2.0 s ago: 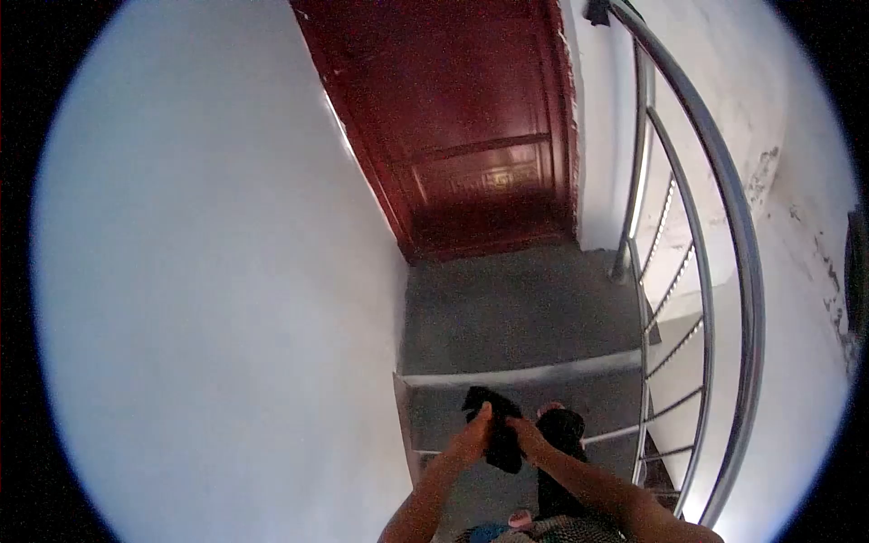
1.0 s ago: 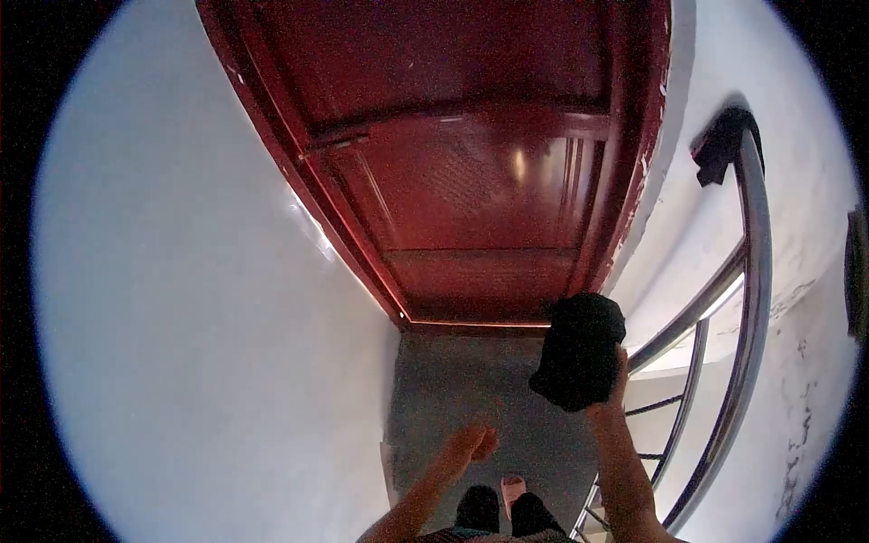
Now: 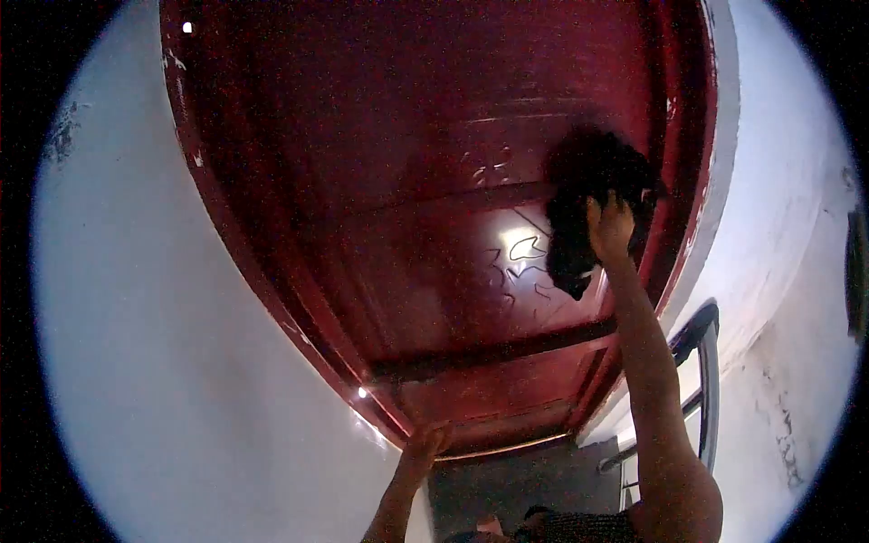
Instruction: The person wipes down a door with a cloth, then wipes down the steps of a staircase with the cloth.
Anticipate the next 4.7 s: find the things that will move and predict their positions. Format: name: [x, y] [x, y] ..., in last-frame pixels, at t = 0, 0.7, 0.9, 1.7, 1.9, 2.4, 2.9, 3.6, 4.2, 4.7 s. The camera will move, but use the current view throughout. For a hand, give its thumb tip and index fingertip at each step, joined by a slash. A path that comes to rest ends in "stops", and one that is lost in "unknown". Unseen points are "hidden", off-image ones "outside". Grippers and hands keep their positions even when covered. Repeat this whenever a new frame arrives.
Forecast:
black cleaning cloth: [595, 204] [340, 258] [378, 257] [631, 69] [645, 113] [609, 306] [721, 58] [657, 265] [675, 26] outside
left hand: [435, 432]/[443, 422] [433, 418]/[438, 414] [437, 390]/[443, 379] [538, 217]/[538, 184] [557, 212]/[561, 179] [551, 222]/[558, 193] [560, 257]/[563, 225] [561, 236]/[566, 209] [499, 205]/[499, 172] [509, 221]/[501, 184]
right hand: [585, 213]/[595, 208] [308, 267]/[310, 249] [390, 253]/[384, 231] [629, 13]/outside [641, 92]/[651, 67] [605, 321]/[611, 307] [709, 29]/[707, 20] [648, 286]/[651, 262] [680, 15]/outside outside

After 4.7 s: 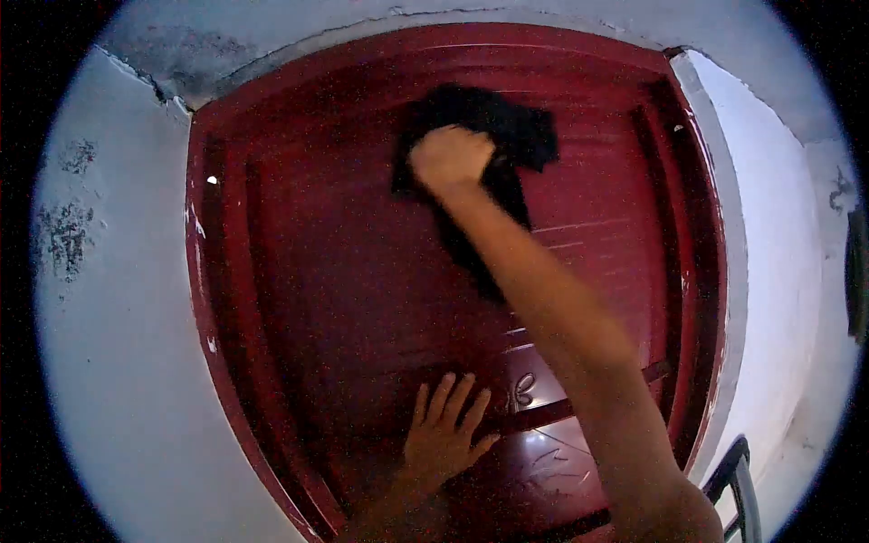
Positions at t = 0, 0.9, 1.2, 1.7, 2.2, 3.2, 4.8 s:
black cleaning cloth: [471, 149] [558, 120] [390, 155] [227, 157] [537, 90] [296, 138] hidden
left hand: [497, 435]/[486, 394] [444, 432]/[435, 393] [442, 437]/[429, 395] [433, 434]/[420, 392] [432, 430]/[419, 390] [465, 444]/[442, 394] unknown
right hand: [423, 149]/[438, 152] [526, 92]/[544, 87] [353, 142]/[369, 133] [213, 145]/[208, 130] [547, 76]/[545, 61] [290, 128]/[291, 104] unknown

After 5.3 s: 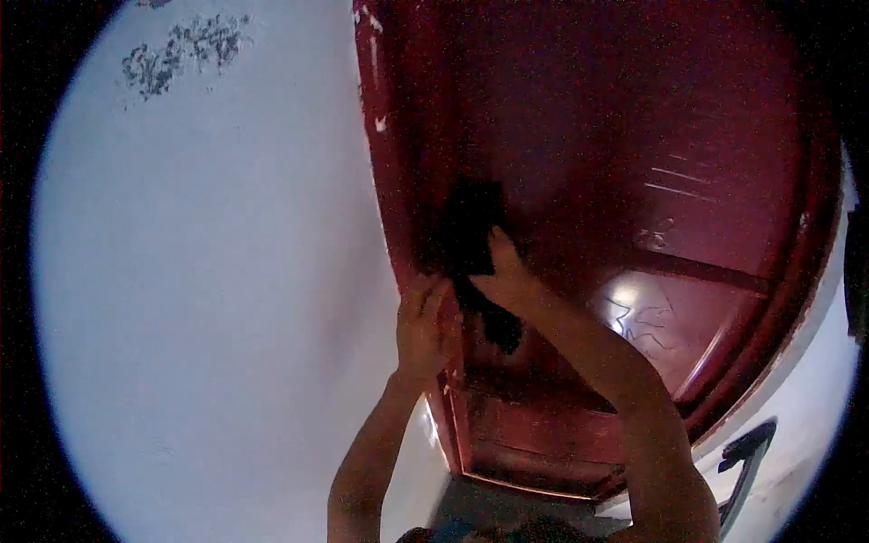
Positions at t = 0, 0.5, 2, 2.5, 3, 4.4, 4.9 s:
black cleaning cloth: [475, 251] [710, 292] [734, 225] [547, 47] [409, 195] [449, 281] [633, 327]
left hand: [454, 312]/[445, 279] [472, 276]/[464, 239] [468, 264]/[464, 226] [456, 261]/[448, 219] [412, 238]/[398, 215] [448, 301]/[431, 272] [464, 330]/[452, 307]
right hand: [469, 267]/[474, 231] [721, 302]/[735, 281] [736, 225]/[744, 203] [554, 10]/[560, 17] [416, 172]/[416, 151] [456, 308]/[470, 283] [648, 329]/[651, 323]

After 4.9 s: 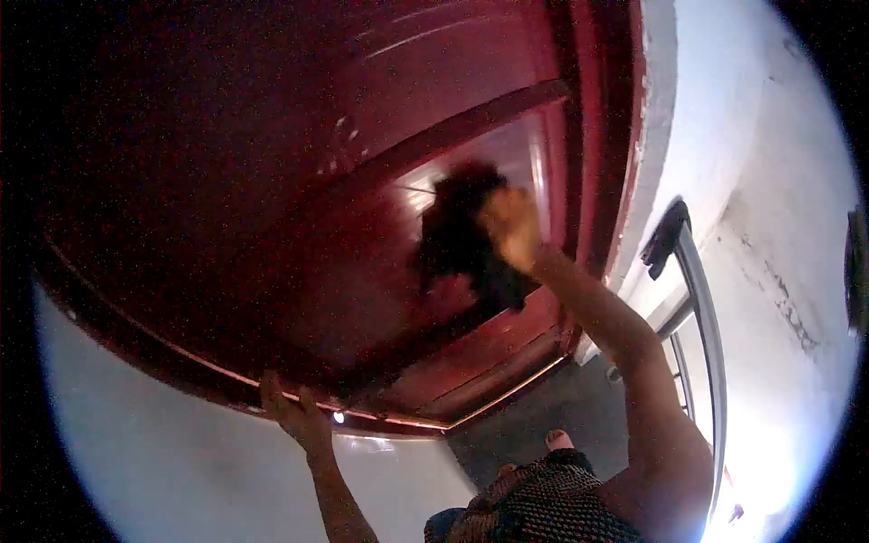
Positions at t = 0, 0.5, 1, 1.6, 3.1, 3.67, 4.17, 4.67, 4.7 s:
black cleaning cloth: [466, 231] [540, 225] [540, 95] [297, 390] [377, 382] [540, 285] [488, 314] [480, 303] [481, 306]
left hand: [301, 387]/[273, 373] [340, 364]/[313, 347] [343, 382]/[317, 367] [301, 436]/[273, 427] [357, 406]/[338, 395] [366, 403]/[352, 396] [372, 402]/[355, 396] [437, 473]/[413, 468] [440, 475]/[416, 470]
right hand: [486, 218]/[484, 211] [534, 239]/[550, 217] [523, 130]/[526, 107] [327, 395]/[315, 379] [394, 384]/[390, 375] [527, 299]/[532, 287] [492, 326]/[486, 311] [490, 314]/[488, 301] [490, 317]/[488, 304]

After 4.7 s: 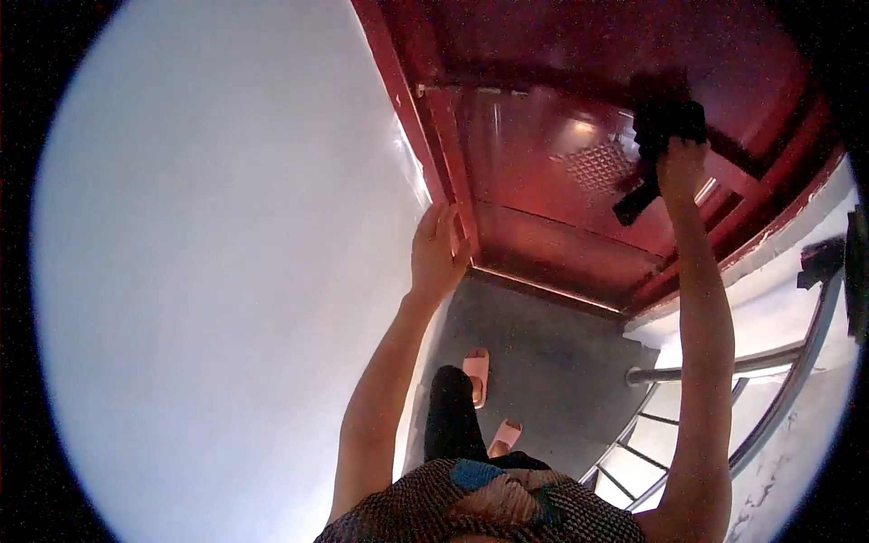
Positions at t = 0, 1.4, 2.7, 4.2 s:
black cleaning cloth: [665, 133] [484, 129] [590, 178] [705, 241]
left hand: [467, 241]/[453, 205] [433, 273]/[426, 252] [470, 215]/[461, 196] [493, 153]/[484, 131]
right hand: [664, 152]/[673, 138] [502, 130]/[510, 113] [580, 188]/[582, 175] [692, 222]/[702, 213]

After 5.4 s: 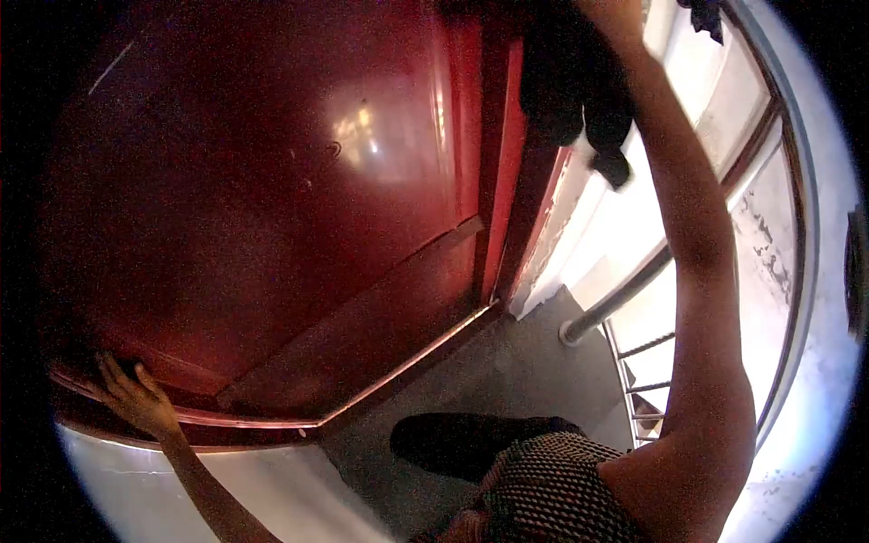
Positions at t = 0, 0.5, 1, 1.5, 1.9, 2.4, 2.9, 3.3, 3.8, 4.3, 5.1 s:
black cleaning cloth: [573, 75] [476, 297] [434, 254] [227, 389] [408, 294] [275, 414] [345, 359] [347, 353] [434, 254] [446, 324] [442, 357]
left hand: [135, 364]/[105, 347] [138, 358]/[109, 343] [142, 361]/[111, 352] [144, 378]/[114, 362] [276, 442]/[253, 437] [380, 459]/[365, 457] [408, 461]/[393, 459] [406, 421]/[392, 416] [423, 400]/[413, 393] [413, 442]/[406, 438] [418, 456]/[410, 451]
right hand: outside [489, 297]/[475, 278] [419, 286]/[442, 263] [264, 410]/[261, 405] [417, 301]/[407, 302] [299, 403]/[286, 405] [349, 385]/[344, 381] [384, 351]/[370, 351] [464, 288]/[458, 271] [433, 344]/[440, 330] [457, 352]/[445, 350]

